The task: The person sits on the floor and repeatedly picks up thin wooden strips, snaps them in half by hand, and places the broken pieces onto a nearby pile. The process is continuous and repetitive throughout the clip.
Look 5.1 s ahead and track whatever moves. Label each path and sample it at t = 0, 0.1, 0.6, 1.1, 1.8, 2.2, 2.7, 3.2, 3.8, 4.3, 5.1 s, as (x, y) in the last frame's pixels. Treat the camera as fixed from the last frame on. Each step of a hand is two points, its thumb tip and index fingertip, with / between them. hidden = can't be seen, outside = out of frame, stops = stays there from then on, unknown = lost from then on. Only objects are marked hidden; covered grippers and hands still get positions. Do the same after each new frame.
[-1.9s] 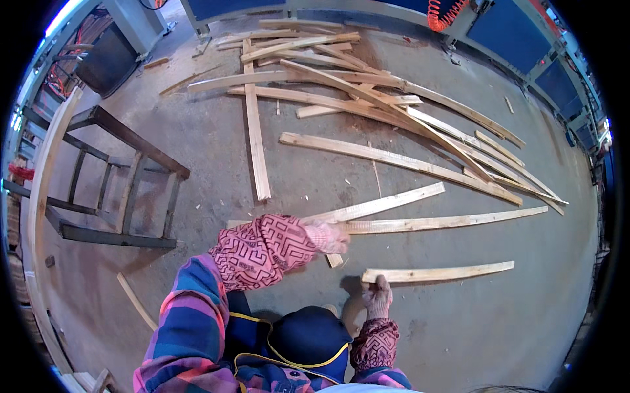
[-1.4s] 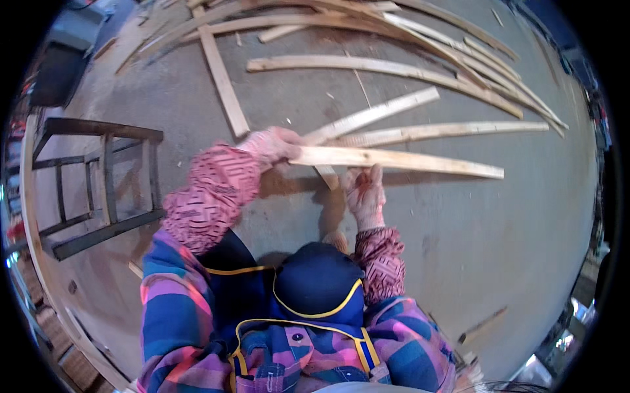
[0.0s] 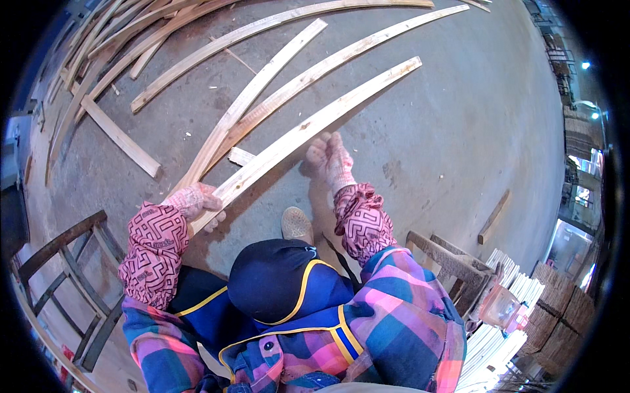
pale wooden strip with dark knots: (300, 135) (305, 130) (293, 134) (228, 147) (302, 126) (292, 137) (302, 129) (315, 136) (255, 168) (267, 161) (106, 196)
left hand: (219, 206)/(227, 205) (223, 209)/(222, 209) (199, 236)/(199, 229) (171, 225)/(166, 207) (291, 162)/(285, 158) (284, 170)/(287, 158) (305, 176)/(281, 153) (270, 199)/(275, 183) (227, 203)/(226, 184) (236, 201)/(238, 183) (150, 222)/(144, 220)
right hand: (336, 131)/(327, 138) (350, 117)/(340, 121) (321, 113)/(335, 120) (344, 127)/(339, 120) (300, 162)/(293, 156) (291, 170)/(282, 166) (272, 194)/(278, 180) (307, 155)/(309, 152) (223, 196)/(217, 167) (234, 191)/(224, 168) (226, 159)/(228, 149)

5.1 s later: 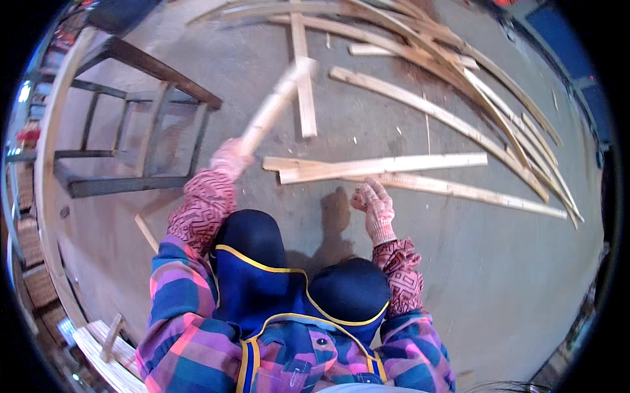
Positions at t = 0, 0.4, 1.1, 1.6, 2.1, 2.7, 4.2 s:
pale wooden strip with dark knots: (271, 110) (223, 132) (232, 127) stops
medium pale wooden strip: (384, 165) (384, 165) (381, 176) (376, 187) (388, 235) (381, 231) (344, 192)
left hand: (256, 162)/(249, 154) (221, 165)/(208, 146) (279, 212)/(289, 206) (274, 224)/(286, 220) (313, 215)/(328, 195) (331, 221)/(334, 205) (323, 201)/(326, 178)
right hand: (367, 190)/(368, 183) (381, 209)/(383, 205) (381, 204)/(375, 206) (398, 189)/(395, 184) (435, 237)/(426, 232) (424, 233)/(423, 245) (434, 238)/(425, 237)

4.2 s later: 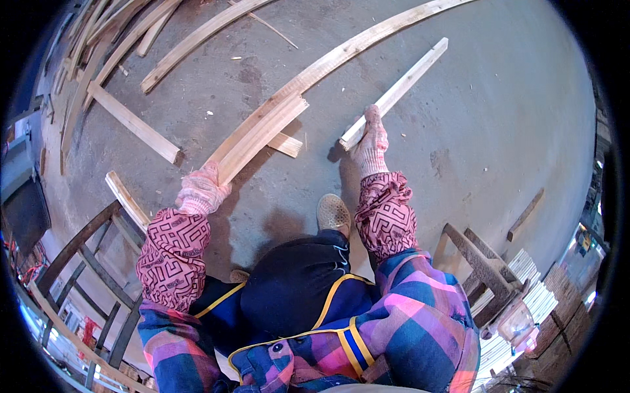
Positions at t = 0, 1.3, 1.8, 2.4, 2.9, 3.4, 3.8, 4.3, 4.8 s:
medium pale wooden strip: (258, 140) (271, 118) (273, 115) (266, 129) (263, 128) (267, 124) (294, 121) (317, 126) (189, 123)
left hand: (227, 187)/(211, 167) (243, 173)/(228, 140) (259, 167)/(256, 151) (254, 166)/(258, 162) (240, 150)/(257, 161) (249, 147)/(256, 161) (278, 151)/(280, 151) (292, 170)/(286, 135) (174, 163)/(172, 135)
right hand: (374, 108)/(366, 113) (395, 136)/(373, 118) (389, 135)/(365, 120) (391, 134)/(372, 125) (335, 153)/(325, 150) (317, 162)/(312, 159) (293, 190)/(291, 187) (264, 223)/(262, 216) (156, 190)/(149, 130)

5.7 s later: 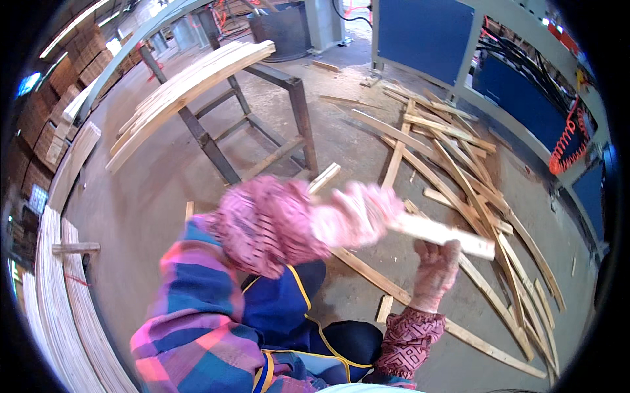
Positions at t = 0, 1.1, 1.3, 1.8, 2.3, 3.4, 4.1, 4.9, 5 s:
long pale wooden strip: (448, 326) (448, 326) (448, 326) (420, 321) (403, 331) (408, 337) (321, 294) (381, 290) (382, 305)
left hand: (382, 223)/(387, 214) (343, 134)/(353, 123) (348, 247)/(355, 240) (336, 266)/(338, 266) (340, 273)/(331, 275) (313, 283)/(310, 274) (306, 279)/(303, 268) (359, 292)/(371, 281) (359, 297)/(370, 290)
right hand: (454, 248)/(448, 235) (382, 321)/(383, 319) (369, 330)/(370, 329) (391, 328)/(390, 326) (442, 341)/(436, 335) (411, 323)/(409, 340) (425, 325)/(423, 339) (376, 312)/(373, 307) (357, 299)/(351, 296)

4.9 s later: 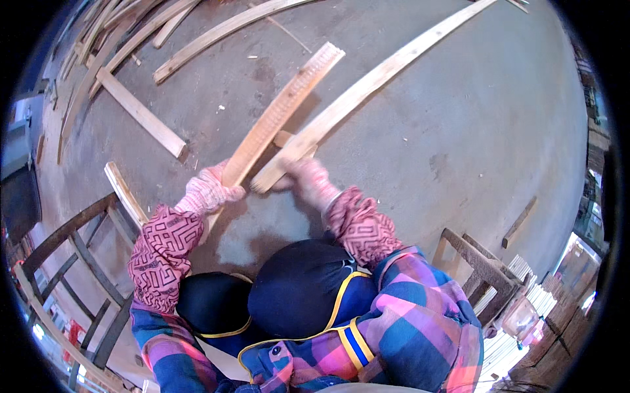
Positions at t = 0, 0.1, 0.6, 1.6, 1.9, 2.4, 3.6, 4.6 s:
long pale wooden strip: (271, 123) (291, 129) (316, 132) (248, 164) (249, 148) (283, 140) (303, 169) (292, 176)
left hand: (242, 193)/(237, 162) (248, 197)/(248, 166) (233, 236)/(226, 218) (218, 239)/(208, 225) (217, 233)/(206, 215) (234, 224)/(231, 204) (224, 248)/(218, 231) (186, 227)/(184, 209)
right hand: (284, 161)/(277, 161) (257, 186)/(252, 191) (353, 91)/(362, 96) (362, 80)/(359, 93) (337, 113)/(329, 114) (255, 216)/(255, 222) (353, 125)/(377, 135) (393, 130)/(389, 129)

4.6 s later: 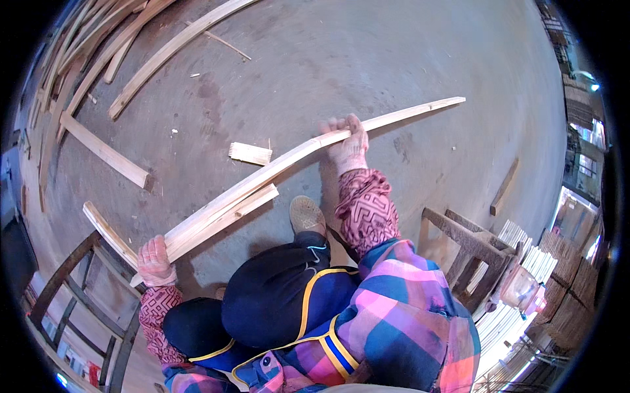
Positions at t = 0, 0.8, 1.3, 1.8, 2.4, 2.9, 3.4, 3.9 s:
long pale wooden strip: (251, 187) (188, 176) (225, 143) (191, 136) (184, 166) (17, 166) (131, 144) (130, 153)
left hand: (165, 253)/(159, 236) (180, 265)/(168, 253) (213, 193)/(202, 189) (192, 218)/(170, 184) (192, 228)/(161, 210) unknown
right hand: (350, 119)/(346, 119) (367, 102)/(361, 102) (223, 231)/(221, 227) (218, 247)/(219, 245) (261, 193)/(262, 191) (267, 210)/(266, 211) (257, 191)/(249, 184) (119, 207)/(102, 174)

